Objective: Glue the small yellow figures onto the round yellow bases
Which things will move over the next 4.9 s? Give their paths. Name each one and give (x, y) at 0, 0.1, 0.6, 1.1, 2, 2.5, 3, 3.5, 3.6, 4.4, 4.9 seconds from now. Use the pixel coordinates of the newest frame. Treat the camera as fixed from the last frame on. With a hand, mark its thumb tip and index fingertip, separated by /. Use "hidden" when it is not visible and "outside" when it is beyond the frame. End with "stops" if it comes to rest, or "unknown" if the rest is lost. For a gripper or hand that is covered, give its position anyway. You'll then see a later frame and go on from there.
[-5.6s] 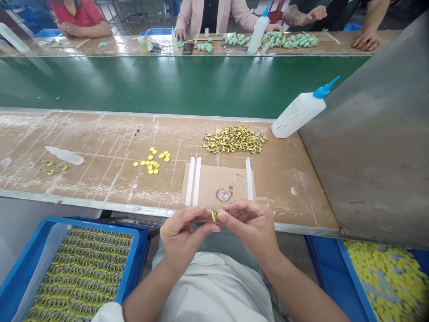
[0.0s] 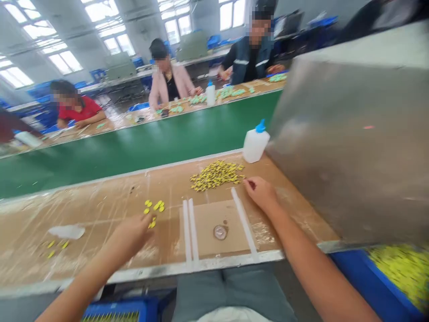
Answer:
round yellow base: hidden hidden hidden (142, 217) hidden hidden hidden (201, 274) (195, 261) (191, 232) (190, 233)
small yellow and black figure: (243, 178) (244, 182) (237, 185) (238, 183) (243, 178) (238, 184) (236, 188) (237, 197) (236, 197) (223, 225) (223, 226)
left hand: (156, 217)/(155, 210) (144, 230)/(143, 223) (145, 223)/(144, 218) (151, 216)/(152, 208) unknown
right hand: (245, 180)/(247, 185) (244, 182)/(246, 186) (242, 185)/(245, 188) (241, 184)/(242, 185) (245, 182)/(243, 180) (239, 186)/(240, 184) (237, 189)/(238, 187) (238, 199)/(239, 196) (238, 198)/(239, 195) (227, 227)/(226, 225) (228, 227)/(226, 226)

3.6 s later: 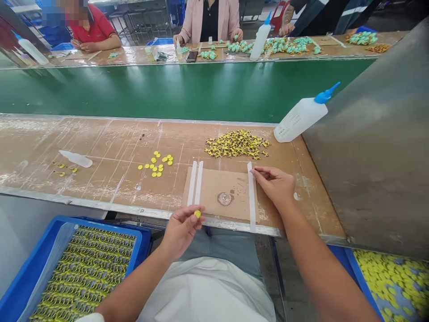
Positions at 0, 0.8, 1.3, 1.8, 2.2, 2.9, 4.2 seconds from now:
round yellow base: (198, 214) (197, 189) (196, 189) (196, 189) (195, 189) (214, 203) (214, 203)
small yellow and black figure: (251, 170) (231, 192) (231, 192) (231, 192) (233, 193) (222, 201) (217, 202)
left hand: (198, 216)/(197, 207) (198, 191)/(197, 184) (197, 192)/(196, 184) (196, 191)/(195, 184) (196, 192)/(195, 184) (213, 204)/(215, 196) (213, 204)/(215, 196)
right hand: (254, 171)/(254, 169) (235, 194)/(234, 192) (236, 194)/(235, 193) (236, 196)/(233, 192) (237, 195)/(236, 192) (228, 201)/(231, 197) (223, 204)/(225, 201)

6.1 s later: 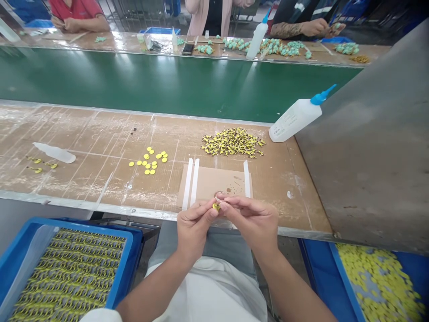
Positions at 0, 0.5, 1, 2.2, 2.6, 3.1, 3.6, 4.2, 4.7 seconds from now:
round yellow base: (215, 207) (219, 231) (218, 236) (225, 246) (224, 245) (222, 245) (215, 239) (220, 246) (222, 247)
small yellow and black figure: (219, 207) (221, 226) (220, 230) (223, 237) (221, 236) (219, 235) (214, 229) (219, 234) (220, 236)
left hand: (216, 211)/(215, 200) (224, 238)/(214, 224) (221, 243)/(210, 229) (229, 255)/(217, 217) (228, 255)/(210, 208) (227, 258)/(206, 212) (219, 253)/(206, 217) (224, 265)/(221, 246) (222, 262)/(217, 224)
right hand: (221, 205)/(223, 202) (224, 223)/(228, 217) (220, 231)/(225, 225) (223, 237)/(223, 226) (221, 238)/(222, 228) (221, 238)/(219, 226) (221, 238)/(225, 233) (224, 249)/(225, 248) (225, 249)/(228, 249)

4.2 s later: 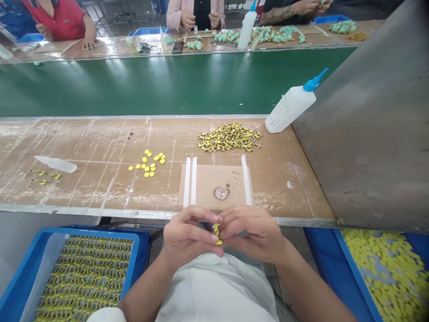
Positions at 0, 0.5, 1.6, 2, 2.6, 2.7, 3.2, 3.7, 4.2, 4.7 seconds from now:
left hand: (223, 259)/(218, 241) (221, 256)/(212, 221) (221, 249)/(210, 223) (217, 247)/(209, 223) (221, 257)/(206, 222) (220, 255)/(200, 218) (215, 249)/(185, 210) (214, 242)/(184, 206) (215, 243)/(182, 202) (216, 243)/(185, 208)
right hand: (222, 244)/(223, 243) (223, 244)/(226, 243) (222, 245)/(227, 244) (222, 243)/(221, 227) (213, 236)/(211, 217) (212, 237)/(209, 216) (213, 239)/(210, 216) (213, 236)/(211, 223) (215, 234)/(213, 223) (214, 232)/(214, 226)

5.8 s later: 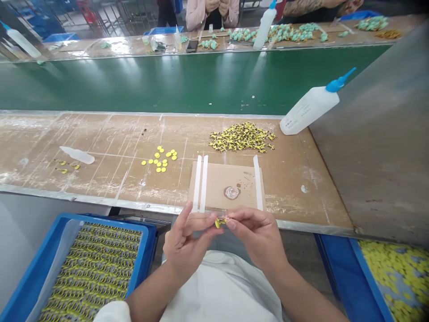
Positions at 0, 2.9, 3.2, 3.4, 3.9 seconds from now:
right hand: (227, 222)/(231, 220) (271, 146)/(274, 142) (268, 148)/(266, 146) (269, 149)/(268, 149) (271, 145)/(274, 142)

